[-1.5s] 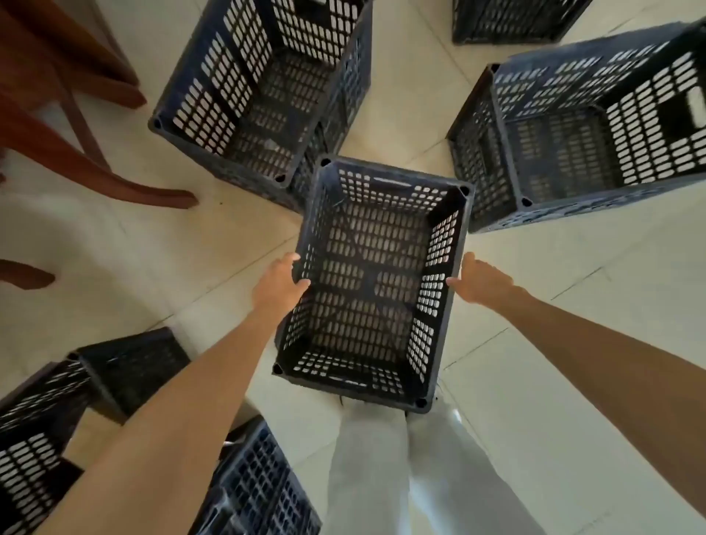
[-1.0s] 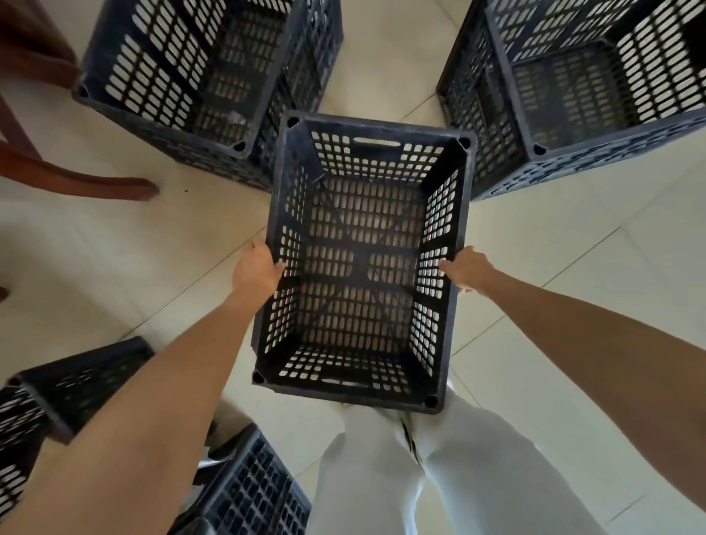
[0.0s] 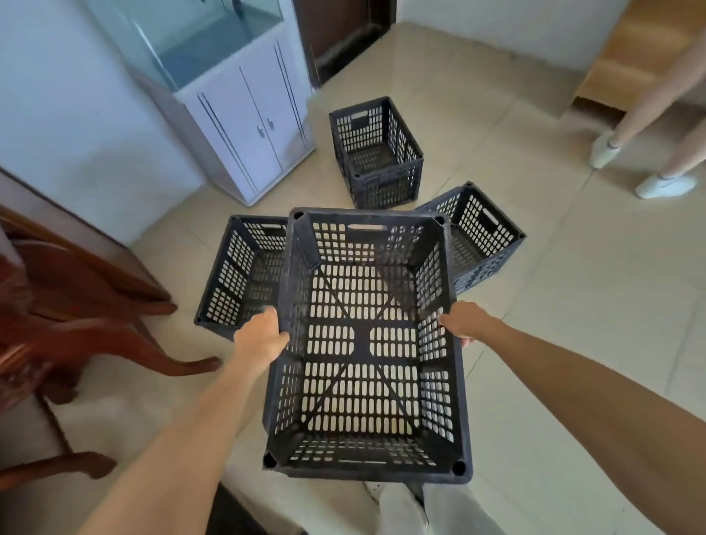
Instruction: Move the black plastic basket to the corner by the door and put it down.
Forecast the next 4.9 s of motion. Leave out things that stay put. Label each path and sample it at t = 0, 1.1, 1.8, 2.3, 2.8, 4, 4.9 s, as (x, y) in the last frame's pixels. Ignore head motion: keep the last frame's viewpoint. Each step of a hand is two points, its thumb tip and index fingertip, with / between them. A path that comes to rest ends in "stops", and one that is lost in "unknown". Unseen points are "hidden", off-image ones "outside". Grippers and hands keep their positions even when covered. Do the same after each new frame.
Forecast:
black plastic basket: (366, 342) (647, 317) (660, 164) (663, 76) (621, 9) outside outside
left hand: (285, 330)/(274, 323) (556, 247)/(551, 240) (581, 120)/(568, 114) (583, 56)/(574, 50) (551, 5)/(535, 7) outside outside
right hand: (444, 319)/(450, 332) outside outside outside outside outside outside

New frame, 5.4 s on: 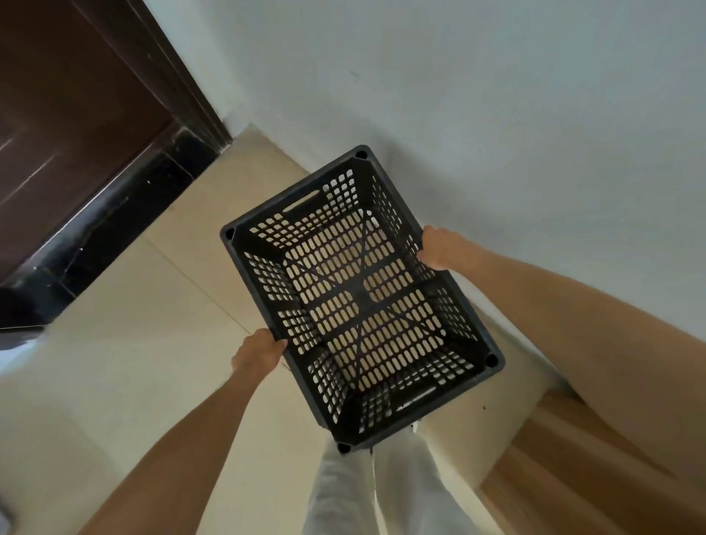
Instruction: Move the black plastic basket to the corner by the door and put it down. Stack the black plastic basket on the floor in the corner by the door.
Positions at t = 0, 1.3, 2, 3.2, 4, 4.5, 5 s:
black plastic basket: (361, 300) (346, 281) stops
left hand: (282, 340)/(272, 343) (290, 304)/(287, 305) (164, 374)/(162, 356) unknown
right hand: (418, 251)/(425, 239) (365, 235)/(368, 222) (236, 304)/(226, 277) unknown

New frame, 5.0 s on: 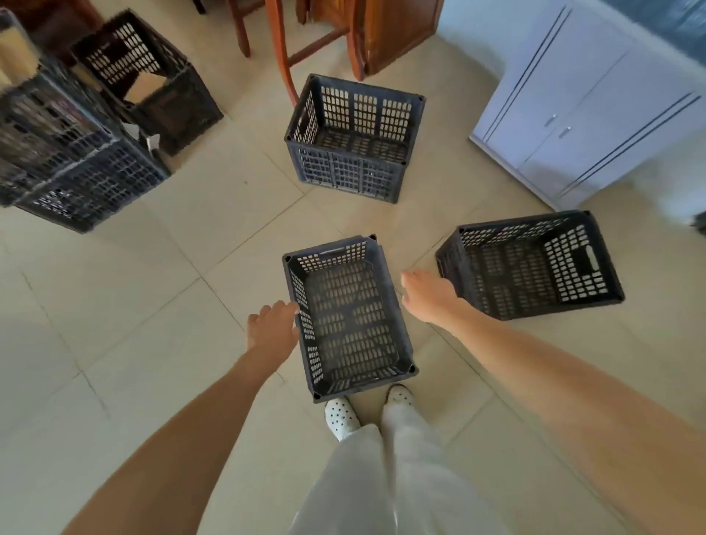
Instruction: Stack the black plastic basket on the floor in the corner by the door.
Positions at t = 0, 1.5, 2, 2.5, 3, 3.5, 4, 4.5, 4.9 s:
black plastic basket: (349, 318) (347, 311) (369, 293) (450, 306) (619, 357) outside outside outside outside
left hand: (294, 322)/(295, 306) (298, 309)/(302, 290) (304, 275)/(308, 254) (384, 234)/(404, 213) (627, 264)/(664, 250) outside outside outside outside
right hand: (403, 289)/(404, 280) (404, 307)/(409, 298) (451, 305)/(459, 289) (562, 350)/(588, 344) outside outside outside outside outside

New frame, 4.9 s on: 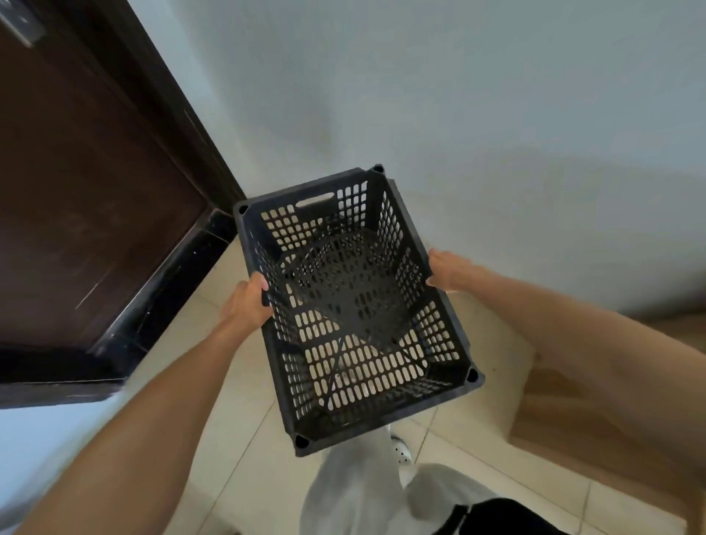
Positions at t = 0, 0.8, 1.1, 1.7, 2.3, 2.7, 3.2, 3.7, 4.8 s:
black plastic basket: (351, 309) (359, 252) (360, 250) (351, 248) (351, 249) (349, 251) (349, 252) (354, 249) (358, 248)
left hand: (270, 309)/(265, 289) (306, 283)/(296, 271) (314, 283)/(305, 273) (309, 284)/(301, 273) (323, 290)/(303, 271) (366, 306)/(354, 287) (349, 317)/(360, 311) (358, 313)/(370, 308) (447, 307)/(426, 278)
right hand: (425, 277)/(431, 256) (416, 207)/(412, 202) (411, 206)/(410, 205) (401, 210)/(398, 205) (404, 214)/(397, 205) (422, 245)/(396, 219) (427, 233)/(404, 218) (432, 226)/(407, 210) (431, 266)/(428, 256)

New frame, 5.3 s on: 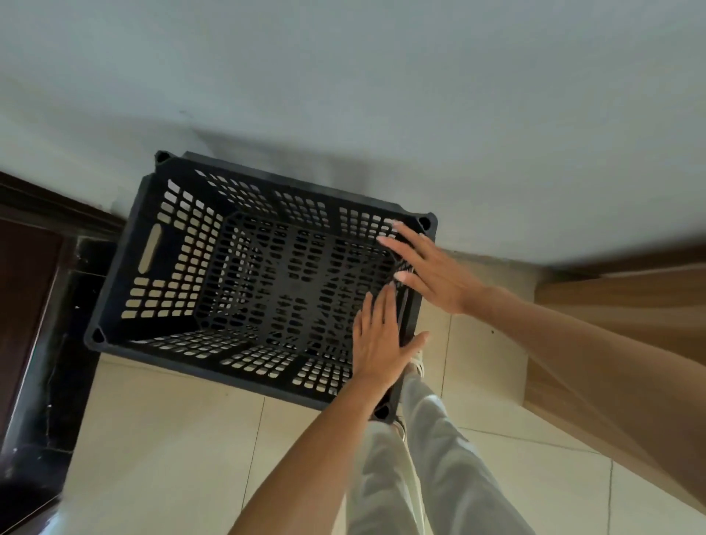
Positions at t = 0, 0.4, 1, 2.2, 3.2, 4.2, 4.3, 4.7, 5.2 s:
black plastic basket: (270, 281) (275, 285) (279, 294) (261, 284) (250, 312) (250, 312) hidden hidden hidden
left hand: (430, 330)/(387, 284) (338, 223)/(321, 169) (320, 225)/(312, 162) (154, 263)/(108, 223) (64, 422)/(33, 384) outside outside outside unknown
right hand: (396, 269)/(384, 237) (355, 226)/(350, 184) (340, 218)/(335, 173) (166, 235)/(108, 209) (145, 329)/(95, 309) outside outside outside unknown

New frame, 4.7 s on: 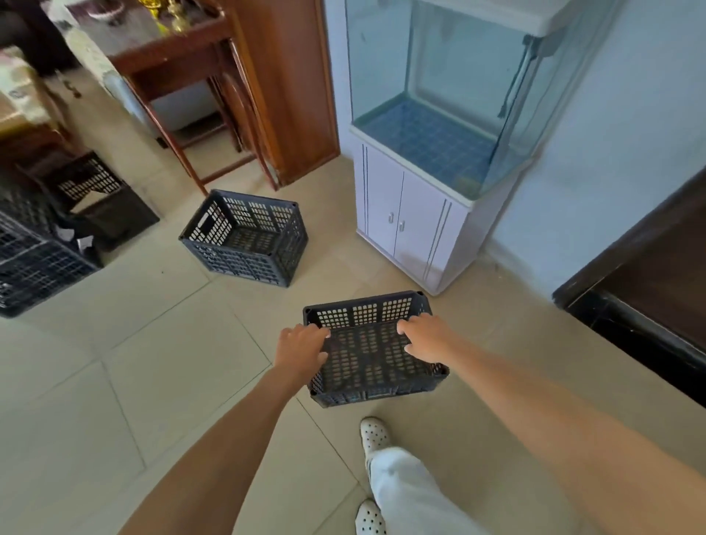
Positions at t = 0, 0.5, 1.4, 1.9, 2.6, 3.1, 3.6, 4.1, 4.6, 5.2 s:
black plastic basket: (246, 236) (246, 236) (246, 236) (246, 236) (247, 235) (253, 254) (257, 226) (258, 181) (246, 171) (245, 220)
left hand: (325, 349)/(328, 332) (215, 271)/(216, 260) (147, 197)/(155, 193) (191, 174)/(195, 172) (224, 233)/(215, 240) (226, 248)/(221, 252) (208, 205)/(202, 208) (197, 137)/(192, 141) (194, 106)/(193, 112) (216, 141)/(213, 138)
right hand: (404, 342)/(400, 329) (288, 249)/(285, 246) (208, 187)/(214, 186) (241, 152)/(243, 154) (262, 193)/(262, 189) (265, 203)/(267, 199) (272, 167)/(275, 165) (277, 126)/(282, 130) (262, 135)/(267, 139) (226, 215)/(231, 228)

